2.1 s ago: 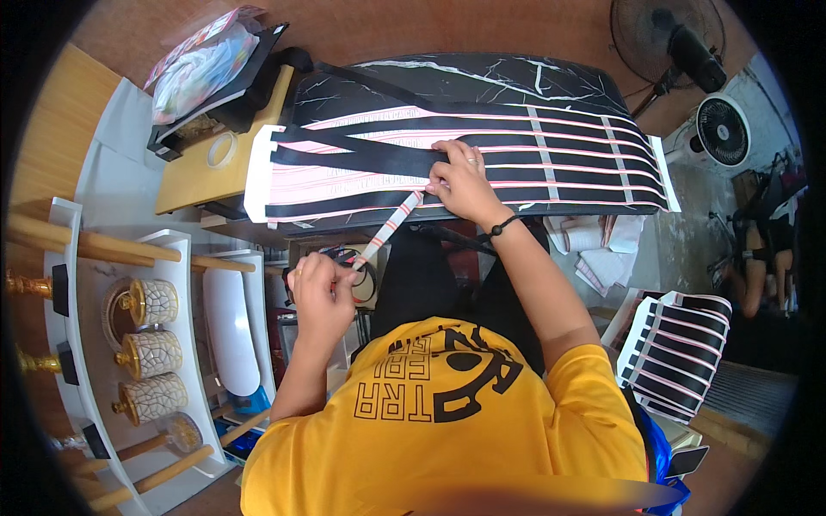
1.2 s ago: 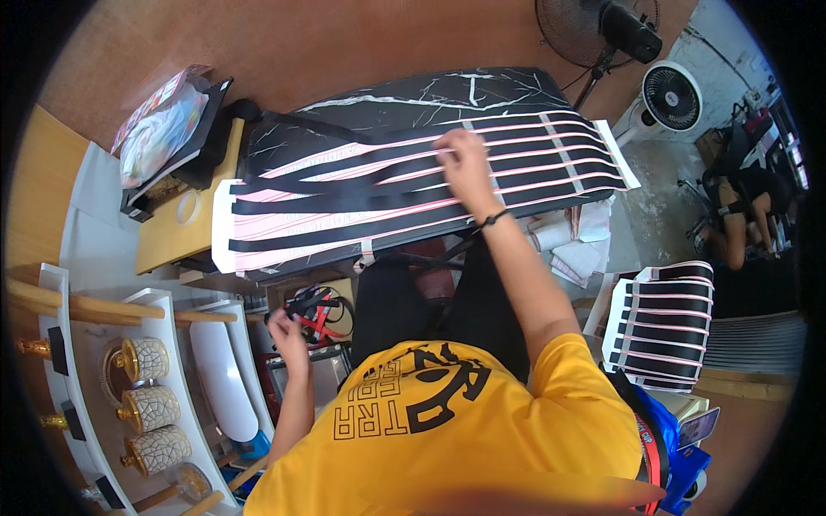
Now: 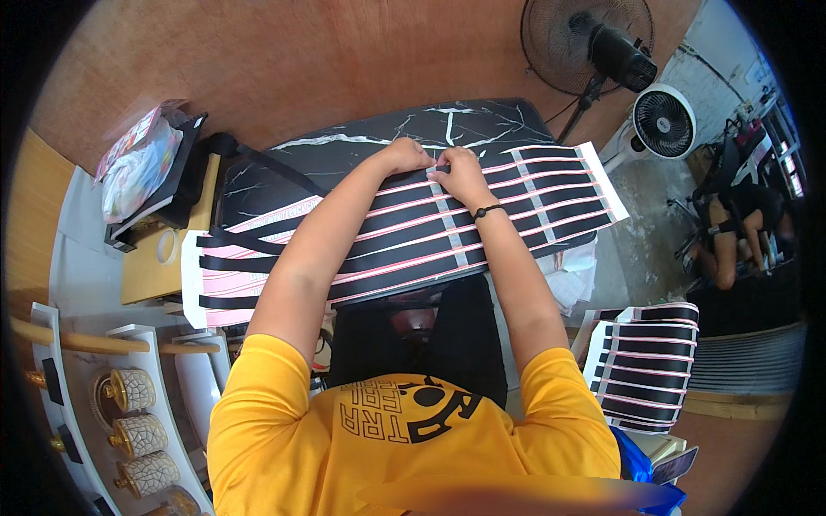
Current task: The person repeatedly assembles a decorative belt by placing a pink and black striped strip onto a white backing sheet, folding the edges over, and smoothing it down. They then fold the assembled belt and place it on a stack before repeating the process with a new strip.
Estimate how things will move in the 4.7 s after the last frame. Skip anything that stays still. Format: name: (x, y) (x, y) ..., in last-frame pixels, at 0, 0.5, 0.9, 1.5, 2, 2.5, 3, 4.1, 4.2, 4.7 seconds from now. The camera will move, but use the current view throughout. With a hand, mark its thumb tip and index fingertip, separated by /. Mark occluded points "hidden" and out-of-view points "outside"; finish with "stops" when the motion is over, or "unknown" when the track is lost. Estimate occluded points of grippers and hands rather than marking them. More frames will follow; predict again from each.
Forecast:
left hand: (433, 164)/(425, 167) (430, 158)/(424, 162) (410, 166)/(412, 164) (418, 151)/(424, 142) (350, 197)/(349, 178) (246, 213)/(228, 209) (421, 182)/(416, 167) (428, 184)/(432, 177) (428, 177)/(429, 173) (416, 211)/(415, 206)
right hand: (434, 176)/(443, 167) (437, 176)/(442, 171) (431, 190)/(440, 144) (430, 187)/(439, 135) (432, 198)/(435, 146) (431, 195)/(436, 158) (437, 189)/(445, 177) (447, 178)/(447, 169) (444, 181)/(442, 170) (438, 178)/(442, 176)

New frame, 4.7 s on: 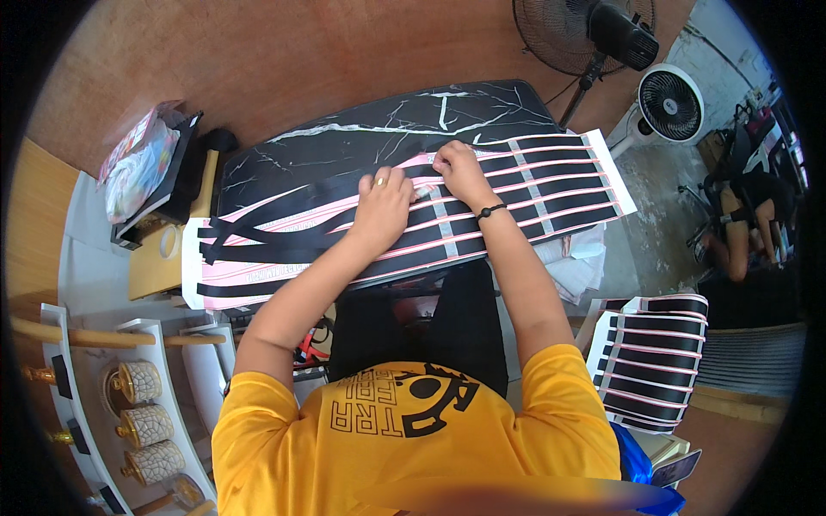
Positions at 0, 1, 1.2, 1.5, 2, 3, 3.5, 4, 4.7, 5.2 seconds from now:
pink printed sheet with black straps: (403, 222) (397, 220) (397, 221) (396, 222) (397, 220) (397, 214) (388, 218) (358, 204) (351, 198) (353, 197)
strip of pink-marked tape: (441, 219) (439, 217) (436, 218) (431, 244) (427, 253) (436, 296) (435, 345) (234, 357) hidden hidden
left hand: (409, 198)/(408, 193) (393, 223)/(394, 224) (400, 242)/(403, 243) (390, 277)/(389, 276) (390, 283)/(391, 282) (403, 349)/(410, 350) (409, 337)/(413, 330) (228, 369)/(230, 377) (341, 487)/(338, 494) (359, 488)/(361, 497)
right hand: (434, 164)/(437, 161) (449, 201)/(449, 188) (451, 196)/(451, 184) (451, 193)/(451, 181) (457, 214)/(463, 207) (463, 225)/(468, 221) (471, 213)/(477, 208) (500, 199)/(499, 193) (508, 186)/(508, 184) (511, 184)/(510, 182)

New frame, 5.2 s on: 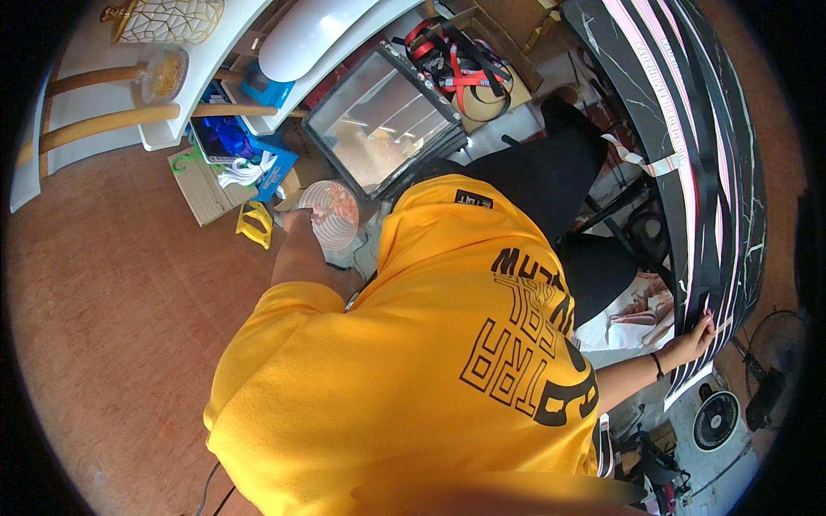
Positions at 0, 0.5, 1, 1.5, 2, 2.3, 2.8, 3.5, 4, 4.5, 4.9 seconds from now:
pink printed sheet with black straps: (703, 161) (703, 173) (709, 175) (709, 176) (712, 180) (701, 180) (696, 188) (681, 191) (683, 206) stops
strip of pink-marked tape: (711, 342) (711, 342) (711, 342) (711, 342) (711, 342) (711, 342) (711, 342) (711, 342) (697, 295) stops
left hand: (310, 211)/(298, 217) (319, 207)/(307, 218) (346, 209)/(345, 217) (367, 246)/(364, 233) (385, 152)/(380, 144) outside outside (728, 234)/(739, 227) (728, 268)/(725, 256) stops
right hand: (709, 319)/(708, 314) (709, 318)/(707, 313) (708, 316)/(707, 312) (708, 316)/(706, 313) (704, 317)/(705, 315) (700, 323)/(705, 323) (686, 318)/(693, 319) (721, 273)/(726, 279) (719, 271)/(724, 277) (722, 273)/(726, 279) (724, 275)/(726, 281)

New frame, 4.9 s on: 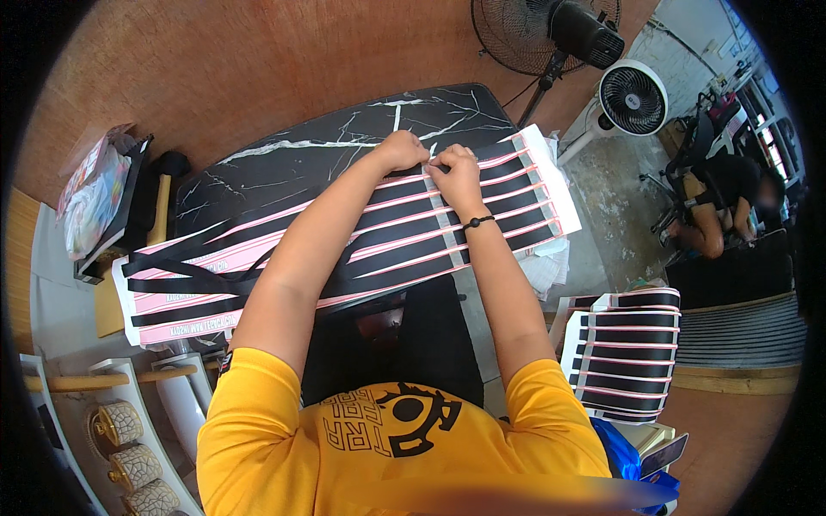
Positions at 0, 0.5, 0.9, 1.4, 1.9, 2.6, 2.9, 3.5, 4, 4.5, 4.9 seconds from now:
pink printed sheet with black straps: (355, 239) (355, 237) (355, 237) (360, 239) (356, 244) (350, 244) (344, 247) (339, 253) (343, 245) (340, 248) (336, 249)
strip of pink-marked tape: (443, 218) (442, 219) (442, 220) (445, 220) (448, 233) (448, 241) (448, 234) (446, 235) (444, 248) (443, 254) (430, 279)
left hand: (426, 158)/(421, 158) (419, 172)/(409, 166) (398, 138)/(395, 129) (424, 170)/(419, 165) (412, 188)/(409, 190) (427, 216)/(423, 216) (414, 242)/(409, 244) (411, 237)/(403, 238) (430, 279)/(426, 281) (415, 273)/(408, 276) (395, 314)/(388, 315)
right hand: (429, 168)/(435, 163) (432, 174)/(437, 156) (426, 188)/(441, 133) (443, 176)/(447, 163) (429, 176)/(432, 171) (451, 189)/(454, 186) (461, 173)/(458, 169) (466, 197)/(464, 187) (456, 194)/(462, 192) (468, 217)/(470, 212) (464, 204)/(465, 200)

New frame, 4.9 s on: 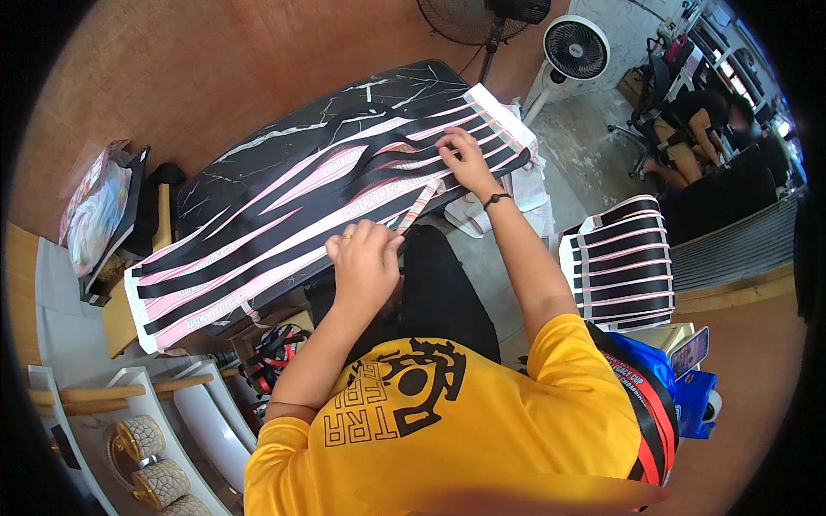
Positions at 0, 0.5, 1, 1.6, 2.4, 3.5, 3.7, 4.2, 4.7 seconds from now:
pink printed sheet with black straps: (333, 210) (331, 209) (332, 210) (331, 204) (328, 194) (324, 241) stops
strip of pink-marked tape: (421, 204) (440, 227) (455, 239) (446, 209) (415, 212) stops
strip of pink-marked tape: (496, 121) (496, 121) (496, 121) (496, 121) (496, 121) (481, 115) stops
left hand: (396, 241)/(390, 243) (443, 283)/(440, 280) (473, 316)/(466, 289) (468, 260)/(465, 237) (385, 206)/(373, 179) (433, 94)/(428, 98) (432, 95)/(428, 99) (433, 88)/(429, 92) (419, 93)/(417, 91)
right hand: (439, 153)/(439, 150) (439, 171)/(443, 169) (439, 169)/(444, 168) (436, 174)/(439, 158) (436, 100)/(451, 99) (435, 101)/(440, 102) (435, 101)/(439, 103) (437, 100)/(441, 101) (432, 111)/(444, 97)

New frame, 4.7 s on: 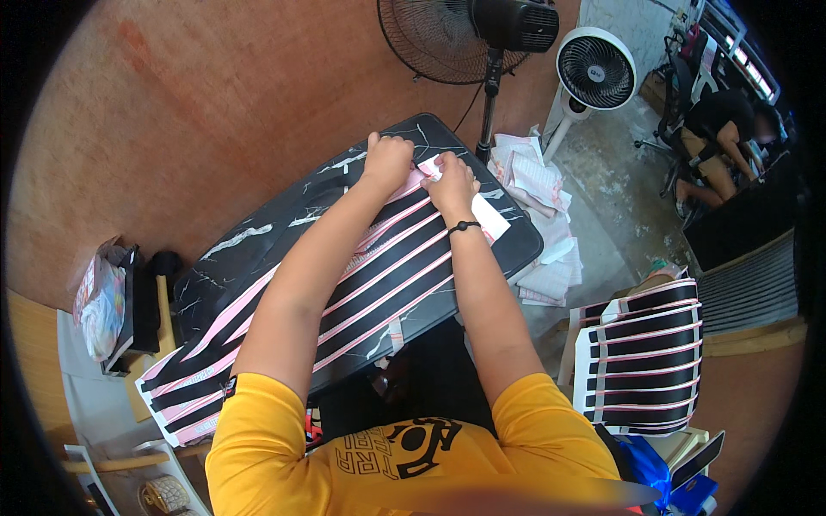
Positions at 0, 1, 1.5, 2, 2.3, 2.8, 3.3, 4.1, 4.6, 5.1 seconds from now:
pink printed sheet with black straps: (348, 292) (348, 292) (348, 292) (348, 292) (348, 292) (348, 292) (348, 292) (290, 312) (315, 305) (315, 305)
strip of pink-marked tape: (470, 217) (444, 185) (435, 181) (445, 193) (440, 191) (469, 192) (452, 181) (473, 185) (455, 190) (461, 198)
left hand: (408, 162)/(404, 160) (419, 197)/(410, 190) (422, 191)/(413, 192) (420, 187)/(414, 189) (426, 184)/(414, 171) (433, 184)/(417, 167) (426, 176)/(403, 145) (284, 281)/(261, 269) (378, 226)/(366, 194) (454, 206)/(451, 183)
right hand: (425, 183)/(438, 163) (433, 184)/(436, 175) (440, 169)/(440, 167) (460, 156)/(458, 156) (457, 154)/(456, 154) (497, 152)/(498, 149) (465, 152)/(466, 151) (472, 156)/(474, 153) (469, 161)/(471, 161) (487, 160)/(489, 158)

